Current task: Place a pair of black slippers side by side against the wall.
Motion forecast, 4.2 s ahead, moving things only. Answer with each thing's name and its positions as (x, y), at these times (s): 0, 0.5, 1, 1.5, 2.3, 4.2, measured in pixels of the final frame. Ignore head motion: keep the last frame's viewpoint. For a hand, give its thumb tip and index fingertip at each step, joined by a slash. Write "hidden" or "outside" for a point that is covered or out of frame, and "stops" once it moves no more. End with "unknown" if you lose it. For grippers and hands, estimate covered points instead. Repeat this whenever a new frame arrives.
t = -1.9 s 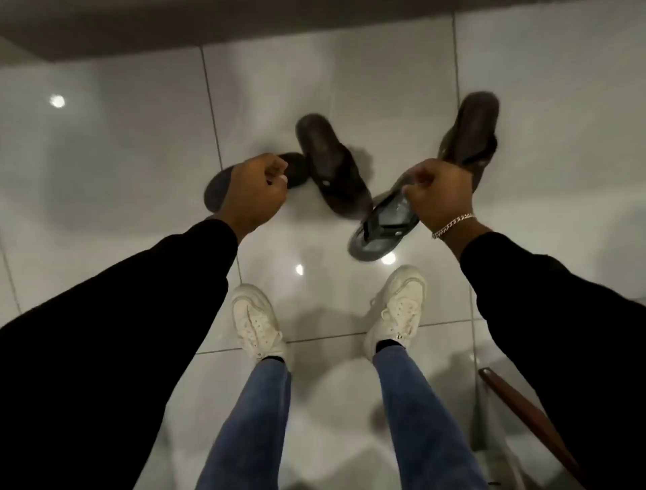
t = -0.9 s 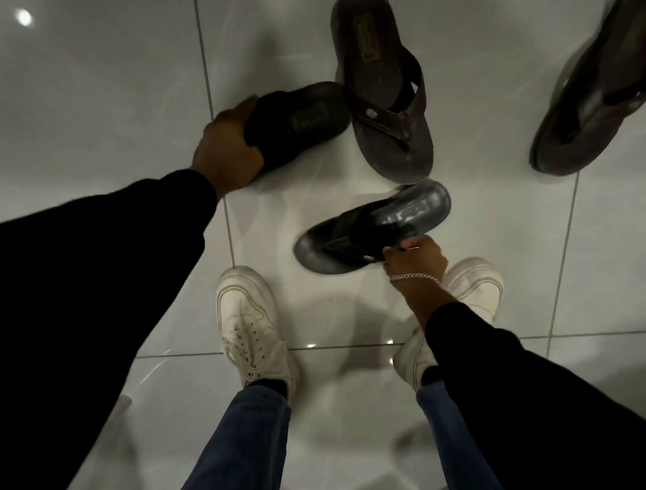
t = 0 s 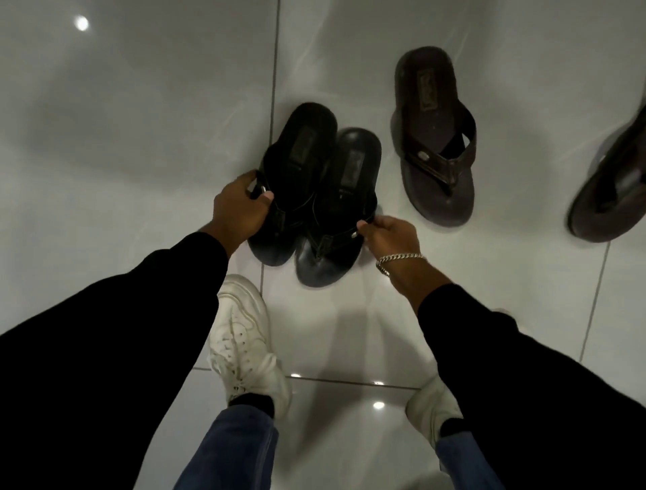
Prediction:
black slipper: (293, 182) (259, 121) (237, 3) (238, 12) (233, 11) (187, 79)
black slipper: (340, 205) (313, 132) (292, 2) (294, 9) (289, 9) (240, 81)
left hand: (270, 192)/(259, 171) (250, 122)/(230, 95) outside (200, 2)/(193, 5) (197, 36)/(208, 2) (141, 82)/(140, 75)
right hand: (357, 223)/(357, 224) (337, 160)/(328, 136) (318, 28)/(313, 13) (339, 34)/(332, 32) (319, 53)/(317, 53) (277, 119)/(278, 113)

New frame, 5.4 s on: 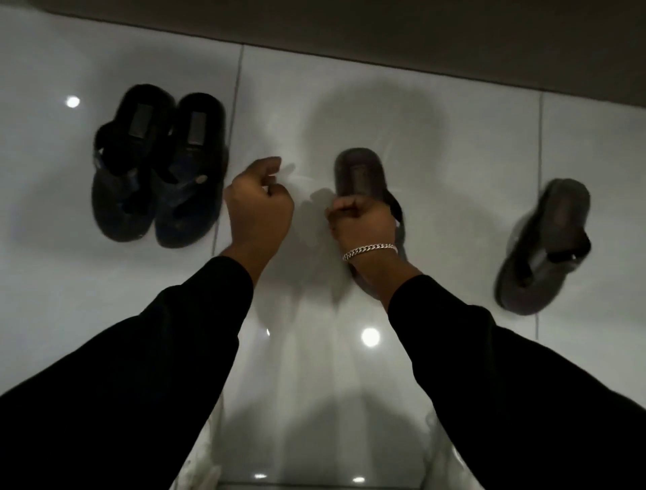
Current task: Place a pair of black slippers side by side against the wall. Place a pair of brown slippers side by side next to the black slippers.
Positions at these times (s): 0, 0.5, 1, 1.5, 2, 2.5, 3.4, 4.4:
brown slipper: (371, 202) (368, 225) (409, 224) (445, 223) (457, 207) (486, 149) (494, 147) (480, 202)
brown slipper: (545, 247) (589, 242) (550, 238) (519, 225) (530, 213) (535, 153) (534, 155) (522, 210)
left hand: (271, 182)/(279, 159) (375, 233)/(334, 213) (414, 231)/(384, 210) (451, 235)/(428, 213) (439, 225)/(422, 203) (473, 158)/(480, 157) (464, 169)/(492, 152) (462, 203)/(432, 194)
right hand: (326, 212)/(329, 209) (560, 248)/(555, 248) (534, 247)/(543, 255) (543, 245)/(529, 251) (553, 229)/(540, 225) (561, 167)/(546, 165) (551, 190)/(545, 190) (561, 228)/(557, 240)

